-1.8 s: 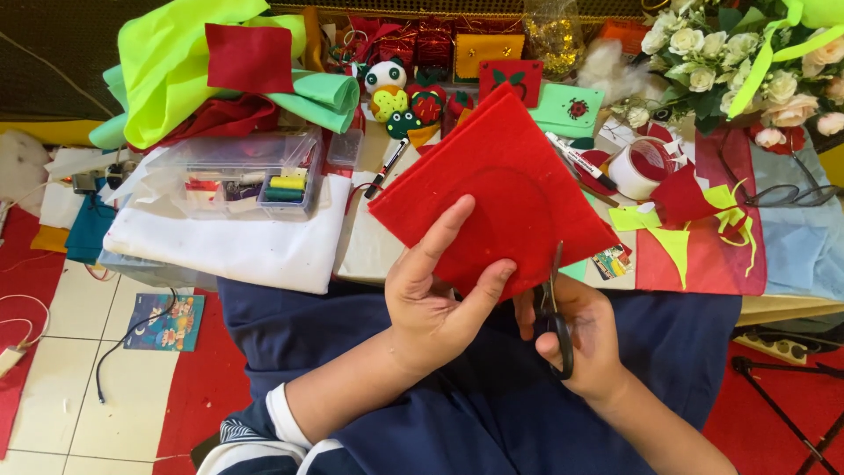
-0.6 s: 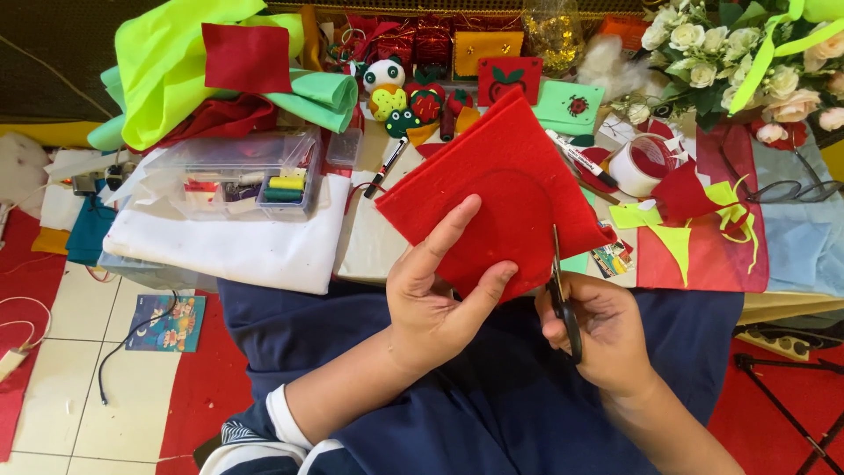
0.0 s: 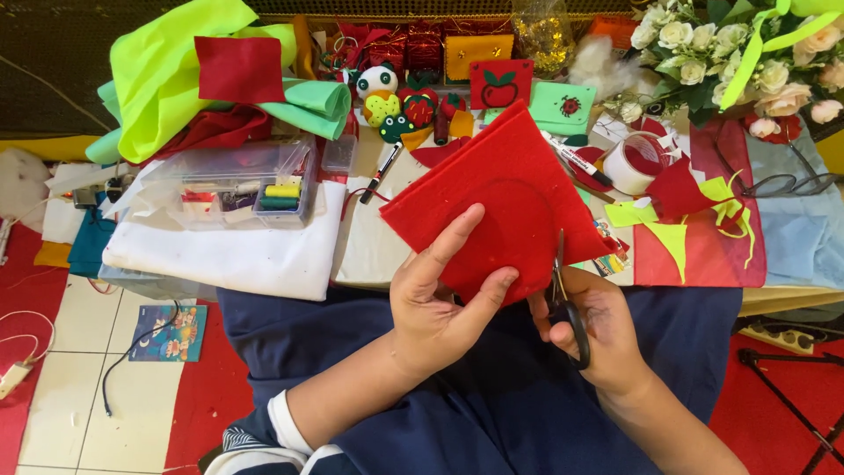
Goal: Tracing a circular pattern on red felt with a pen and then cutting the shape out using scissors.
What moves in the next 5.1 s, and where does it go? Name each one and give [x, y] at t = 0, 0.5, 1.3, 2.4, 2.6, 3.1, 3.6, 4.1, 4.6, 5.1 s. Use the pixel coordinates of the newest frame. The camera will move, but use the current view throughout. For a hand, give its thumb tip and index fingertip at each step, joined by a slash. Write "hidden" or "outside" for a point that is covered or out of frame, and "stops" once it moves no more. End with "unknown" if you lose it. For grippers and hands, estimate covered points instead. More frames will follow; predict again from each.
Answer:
red felt piece with traced circle: [502, 212] [507, 213] [514, 217] [523, 224] [519, 224] [525, 235] [530, 243] [529, 245] [541, 262] [538, 258]
black-handled scissors: [562, 302] [565, 298] [574, 301] [578, 295] [575, 292] [584, 296] [592, 304] [593, 298] [604, 307] [604, 301]
left hand: [512, 272]/[476, 210] [515, 271]/[480, 208] [523, 279]/[492, 214] [526, 286]/[501, 219] [520, 285]/[496, 217] [525, 293]/[508, 229] [528, 298]/[513, 232] [528, 303]/[514, 235] [532, 315]/[527, 246] [529, 313]/[524, 241]
right hand: [557, 333]/[543, 321] [550, 324]/[547, 322] [565, 330]/[551, 318] [563, 321]/[568, 328] [556, 318]/[570, 328] [570, 327]/[574, 326] [584, 334]/[568, 314] [580, 331]/[586, 326] [602, 347]/[583, 313] [601, 341]/[600, 328]

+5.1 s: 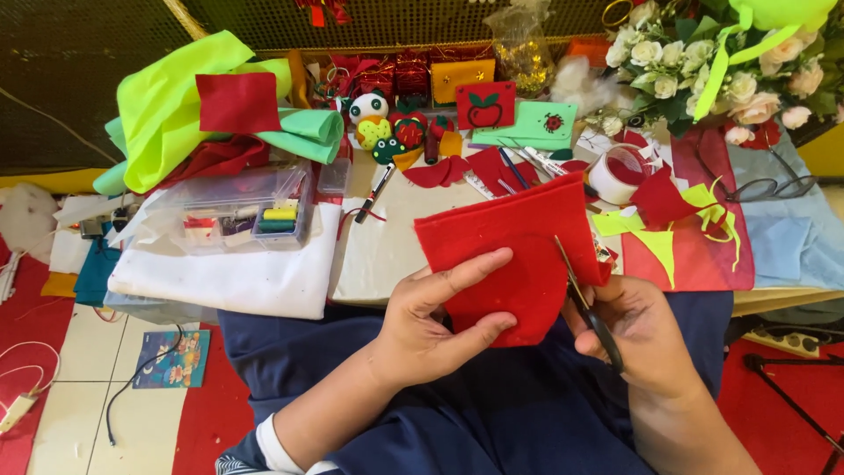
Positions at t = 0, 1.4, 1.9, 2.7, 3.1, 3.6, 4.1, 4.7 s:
red felt piece with traced circle: [518, 268] [519, 282] [520, 291] [523, 302] [525, 296] [527, 211] [530, 218] [531, 221]
black-handled scissors: [587, 307] [589, 309] [600, 314] [605, 315] [616, 312] [572, 301] [578, 315] [583, 304]
left hand: [513, 321]/[505, 252] [506, 334]/[508, 262] [503, 341]/[513, 268] [503, 344]/[523, 278] [488, 348]/[508, 255] [513, 334]/[500, 240] [519, 281]/[511, 236] [517, 284]/[509, 231]
right hand: [583, 345]/[587, 334] [586, 352]/[595, 325] [596, 359]/[618, 343] [601, 357]/[631, 335] [609, 353]/[638, 334] [547, 338]/[552, 322] [570, 359]/[539, 313] [569, 347]/[584, 314]

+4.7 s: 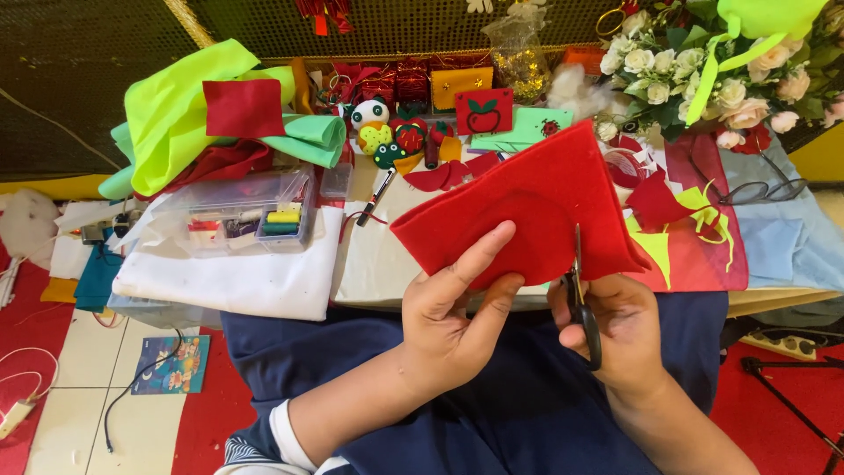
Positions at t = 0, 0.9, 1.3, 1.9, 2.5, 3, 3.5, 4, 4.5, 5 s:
red felt piece with traced circle: [527, 218] [544, 235] [546, 240] [551, 251] [553, 259] [552, 269] [554, 281] [551, 290] [554, 307] [551, 315]
black-handled scissors: [579, 300] [599, 307] [601, 311] [604, 312] [605, 309] [613, 312] [618, 319] [619, 320] [626, 327] [633, 331]
left hand: [516, 280]/[507, 227] [527, 291]/[528, 241] [524, 294]/[528, 243] [525, 303]/[534, 250] [526, 309]/[541, 259] [522, 314]/[537, 261] [517, 322]/[541, 274] [514, 328]/[537, 277] [520, 341]/[552, 288] [516, 345]/[551, 294]
right hand: [567, 341]/[580, 310] [585, 345]/[590, 334] [590, 352]/[591, 336] [596, 353]/[611, 338] [608, 354]/[585, 318] [618, 358]/[601, 324] [628, 368]/[592, 306] [627, 368]/[620, 343] [640, 372]/[584, 265] [644, 376]/[627, 331]

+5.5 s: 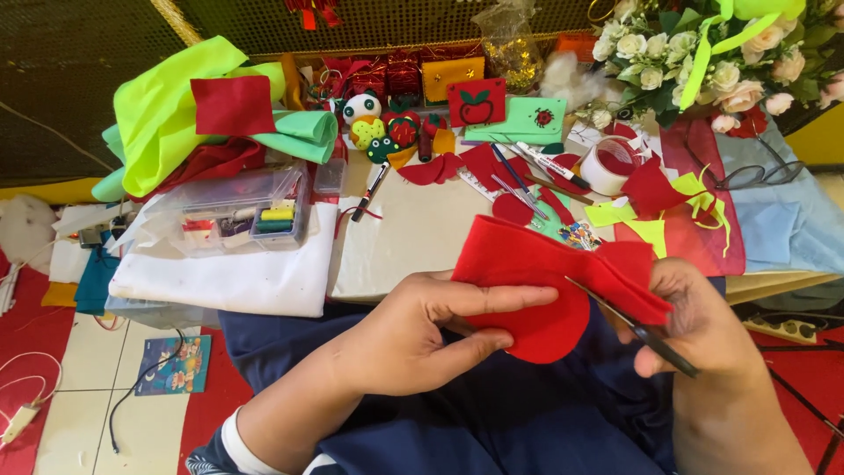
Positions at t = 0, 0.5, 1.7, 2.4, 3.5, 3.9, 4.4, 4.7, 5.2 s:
red felt piece with traced circle: [545, 311] [539, 314] [536, 242] [527, 247] [525, 264] [525, 276] [521, 276] [530, 285] [528, 283]
black-handled scissors: [633, 327] [624, 322] [576, 318] [578, 315] [580, 311] [585, 314] [583, 308] [591, 313] [592, 306]
left hand: [509, 337]/[548, 289] [504, 339]/[549, 296] [522, 281]/[521, 234] [510, 284]/[511, 234] [509, 290]/[520, 241] [513, 298]/[532, 252] [507, 298]/[529, 252] [514, 306]/[541, 263] [514, 310]/[531, 255]
right hand: [649, 369]/[629, 332] [637, 367]/[635, 333] [564, 357]/[548, 264] [572, 360]/[569, 332] [578, 355]/[584, 334] [585, 361]/[585, 326] [581, 352]/[586, 327] [589, 358]/[588, 326] [586, 352]/[597, 331]

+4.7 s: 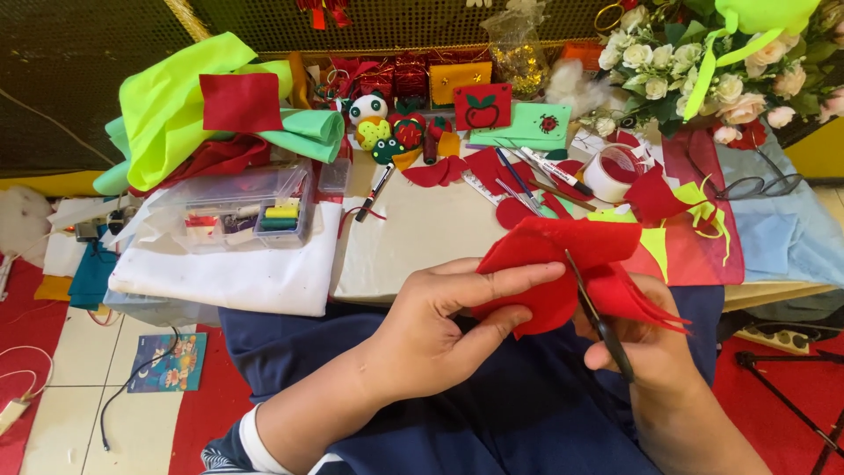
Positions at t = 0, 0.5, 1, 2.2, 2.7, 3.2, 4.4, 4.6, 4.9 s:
red felt piece with traced circle: [539, 289] [539, 287] [536, 293] [530, 314] [526, 322] [522, 324] [493, 255] [490, 247] [479, 226]
black-handled scissors: [596, 318] [598, 311] [593, 316] [597, 320] [594, 322] [592, 322] [561, 254] [555, 246] [559, 199]
red felt offcut: hidden hidden hidden hidden [606, 288] [601, 285] [561, 227] [554, 217] [504, 200]
left hand: [522, 309]/[552, 267] [524, 313]/[543, 259] [513, 307]/[537, 261] [509, 321]/[548, 282] [503, 326]/[551, 292] [497, 326]/[550, 294] [477, 260]/[517, 225] [475, 252]/[510, 217] [469, 235]/[499, 199]
right hand: [595, 362]/[592, 331] [592, 356]/[601, 336] [592, 361]/[594, 328] [597, 363]/[593, 330] [602, 362]/[599, 337] [604, 360]/[600, 341] [567, 275]/[566, 274] [561, 264]/[566, 263] [557, 208]/[547, 220]

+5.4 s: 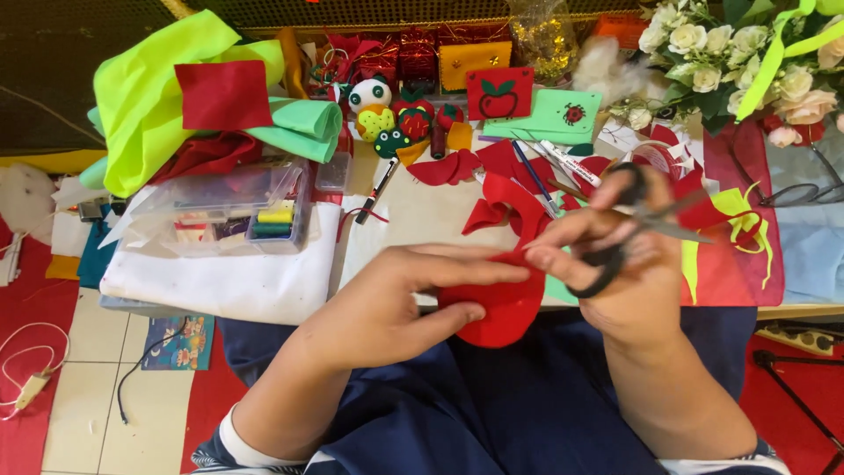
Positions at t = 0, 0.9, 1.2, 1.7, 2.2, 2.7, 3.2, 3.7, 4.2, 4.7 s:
red felt piece with traced circle: [498, 301] [545, 340] [543, 340] [521, 365] [525, 312] [529, 307] [518, 341] [514, 340] [508, 338] [506, 349]
black-handled scissors: [633, 224] [814, 348] [775, 342] [690, 458] [790, 215] [731, 312] [614, 369] [610, 362] [606, 356] [612, 367]
left hand: [479, 312]/[522, 275] [510, 360]/[567, 329] [504, 381]/[586, 371] [529, 377]/[558, 356] [482, 341]/[562, 318] [522, 341]/[533, 288] [511, 367]/[511, 308] [508, 364]/[511, 309] [505, 364]/[507, 308] [500, 371]/[508, 321]
right hand: [542, 253]/[607, 198] [626, 290]/[739, 292] [607, 315]/[695, 287] [564, 375]/[677, 392] [720, 210]/[827, 201] [585, 289]/[686, 264] [563, 415]/[552, 297] [555, 407]/[589, 366] [554, 403]/[614, 375] [567, 425]/[619, 384]

